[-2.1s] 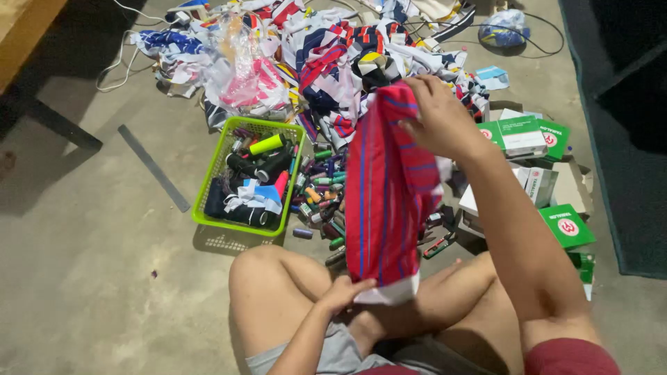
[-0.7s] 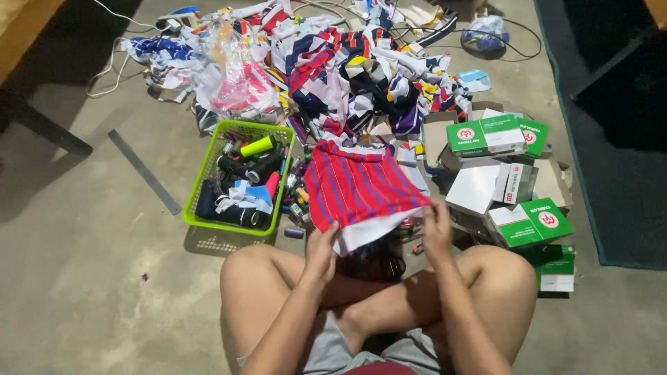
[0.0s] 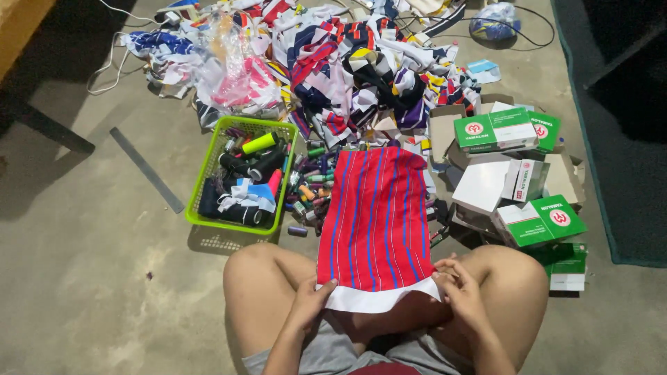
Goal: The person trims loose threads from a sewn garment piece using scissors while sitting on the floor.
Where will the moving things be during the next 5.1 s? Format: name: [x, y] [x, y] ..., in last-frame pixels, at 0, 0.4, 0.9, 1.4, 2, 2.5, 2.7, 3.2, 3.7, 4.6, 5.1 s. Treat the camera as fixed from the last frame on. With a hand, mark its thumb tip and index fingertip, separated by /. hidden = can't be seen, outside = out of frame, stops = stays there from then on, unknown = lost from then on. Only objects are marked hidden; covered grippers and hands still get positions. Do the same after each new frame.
red striped fabric piece with white edges: [377, 227] [380, 191] [395, 114] [369, 165] stops
black scissors: [393, 258] [393, 258] [393, 258] [393, 258] [393, 257] [399, 259] [397, 259] [396, 260] [385, 263] [376, 266] [354, 258]
left hand: [337, 280]/[342, 278] [346, 201]/[344, 201] [329, 153]/[327, 158] [357, 233]/[355, 231] [361, 237]/[357, 228] [358, 236]/[353, 224] [359, 238]/[355, 225] [359, 238]/[354, 223] [358, 236]/[353, 222] [354, 245]/[356, 239] [349, 223]/[355, 236]
right hand: [435, 275]/[436, 270] [437, 201]/[411, 204] [506, 132]/[508, 112] [425, 220]/[440, 208] [394, 273]/[402, 251] [412, 262]/[408, 251] [408, 266]/[407, 252] [404, 246]/[405, 248] [390, 259]/[394, 268] [367, 297]/[369, 277] [353, 273]/[345, 270]

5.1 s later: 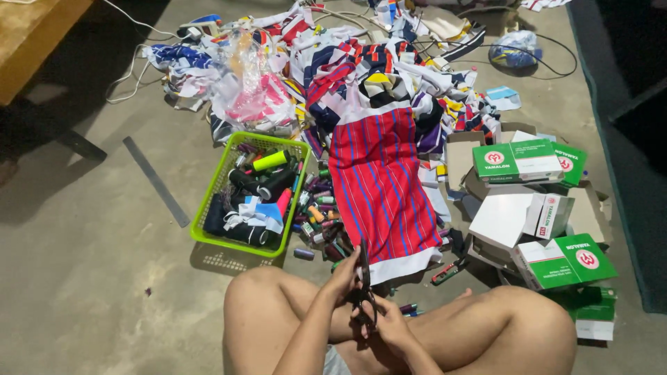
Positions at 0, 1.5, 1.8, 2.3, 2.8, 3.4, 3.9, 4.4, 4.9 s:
black scissors: [366, 289] [362, 300] [388, 294] [398, 283] [381, 284] [367, 271] [362, 286] [364, 302] [396, 306]
left hand: [359, 247]/[365, 261] [372, 254]/[360, 270] [362, 250]/[360, 261] [368, 262]/[356, 242] [372, 272]/[382, 265] [366, 262]/[373, 259] [369, 257]/[376, 260] [372, 265]/[377, 268] [360, 256]/[370, 259]
right hand: [363, 302]/[353, 298] [359, 313]/[349, 298] [372, 320]/[369, 305] [382, 298]/[385, 281] [377, 301]/[385, 291] [391, 314]/[396, 303] [363, 303]/[368, 282] [364, 307]/[368, 295] [377, 319]/[381, 308]

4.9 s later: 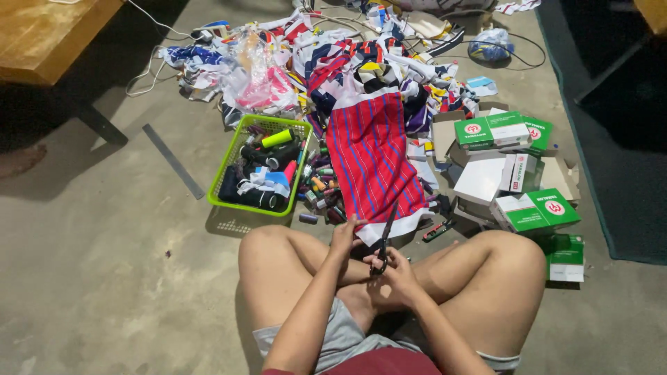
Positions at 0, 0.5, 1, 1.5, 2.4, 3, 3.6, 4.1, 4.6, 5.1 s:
red striped fabric piece with white edges: [373, 162] [372, 168] [373, 169] [373, 166] [372, 163] [368, 160] [368, 172] [375, 183] [360, 195] [406, 125]
black scissors: [386, 239] [396, 255] [392, 256] [391, 245] [388, 242] [412, 225] [422, 225] [526, 231] [453, 178] [508, 123]
left hand: [355, 215]/[365, 219] [366, 234]/[368, 224] [363, 236]/[366, 226] [362, 242]/[374, 230] [371, 236]/[361, 220] [364, 231]/[367, 220] [362, 239]/[365, 233] [360, 201]/[354, 189] [366, 203]/[369, 188] [360, 130]/[357, 107]
right hand: [371, 258]/[374, 252] [377, 279]/[387, 252] [381, 274]/[383, 256] [385, 255]/[379, 250] [375, 253]/[378, 247] [395, 219]/[403, 224] [402, 225]/[412, 223] [476, 219]/[492, 226] [421, 192]/[444, 182] [450, 142]/[480, 129]

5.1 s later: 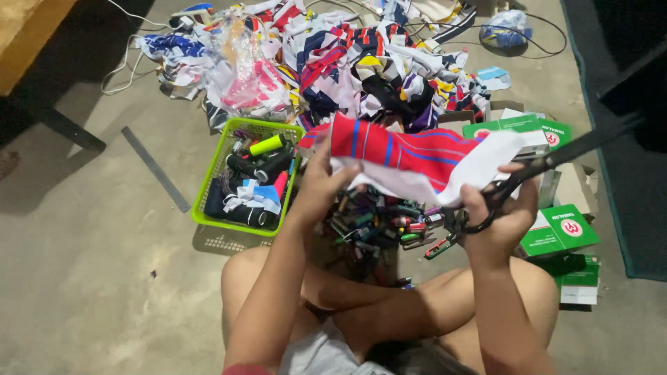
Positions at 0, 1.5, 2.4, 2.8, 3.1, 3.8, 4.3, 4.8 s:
red striped fabric piece with white edges: [412, 161] [406, 134] [389, 253] [390, 252] [388, 247] [381, 228] [381, 227] [384, 235]
black scissors: [537, 169] [523, 169] [466, 328] [434, 354] [413, 350] [407, 358] [402, 358] [409, 366]
left hand: [357, 167]/[354, 136] [355, 191]/[357, 174] [357, 335]/[368, 328] [375, 316]/[376, 316] [379, 311]/[381, 302] [385, 286]/[384, 273] [384, 297]/[381, 275] [400, 324]/[395, 297]
right hand: [464, 185]/[501, 171] [458, 194]/[498, 171] [446, 359]/[463, 339] outside/[421, 350] outside/[399, 354] outside/[392, 369] outside/[387, 363] outside/[393, 368]

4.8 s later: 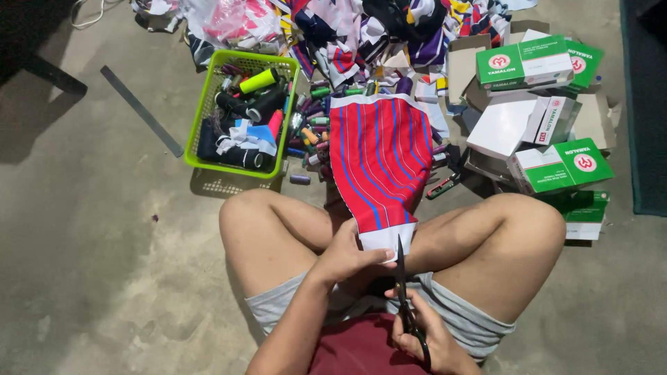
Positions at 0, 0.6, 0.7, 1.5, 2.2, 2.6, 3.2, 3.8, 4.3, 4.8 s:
left hand: [395, 255]/[391, 230] [390, 246]/[388, 223] [389, 247]/[384, 223] [389, 246]/[392, 218] [385, 249]/[388, 211] [383, 251]/[387, 216] [382, 251]/[386, 214] [384, 232]/[383, 225] [385, 241]/[390, 220] [383, 248]/[388, 217]
right hand: [398, 339]/[388, 296] [391, 331]/[384, 294] [389, 329]/[383, 294] [388, 327]/[381, 291] [385, 329]/[383, 293] [383, 325]/[383, 292] [379, 320]/[383, 293] [380, 319]/[382, 291] [388, 325]/[385, 295] [397, 317]/[387, 295]

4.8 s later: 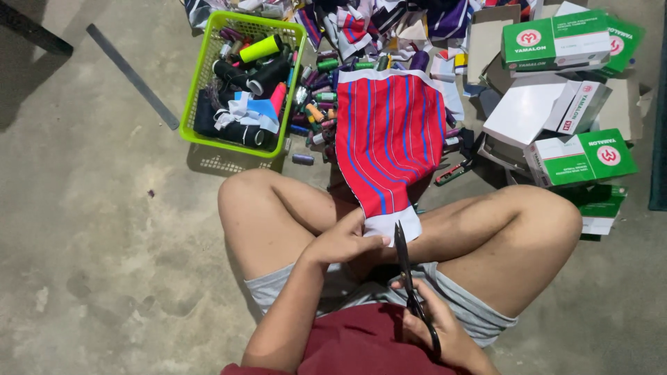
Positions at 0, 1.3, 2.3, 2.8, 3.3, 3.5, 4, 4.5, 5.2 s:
red striped fabric piece with white edges: [389, 146] [390, 148] [390, 147] [388, 146] [393, 137] [426, 172] [420, 224] [431, 216] [428, 218]
black scissors: [407, 282] [404, 280] [403, 276] [393, 274] [420, 277] [461, 277] [459, 246] [537, 228] [543, 229]
left hand: [391, 240]/[397, 207] [393, 243]/[399, 226] [391, 240]/[399, 226] [372, 215]/[374, 221] [406, 182]/[403, 182] [425, 249]/[418, 235] [371, 306]/[383, 294] [394, 239]/[395, 253] [385, 257]/[401, 236]
right hand: [403, 313]/[392, 288] [386, 312]/[391, 279] [387, 303]/[390, 277] [384, 301]/[381, 283] [403, 306]/[404, 278] [438, 311]/[439, 272] [425, 257]/[445, 250] [484, 238]/[519, 222] [486, 239]/[520, 224]

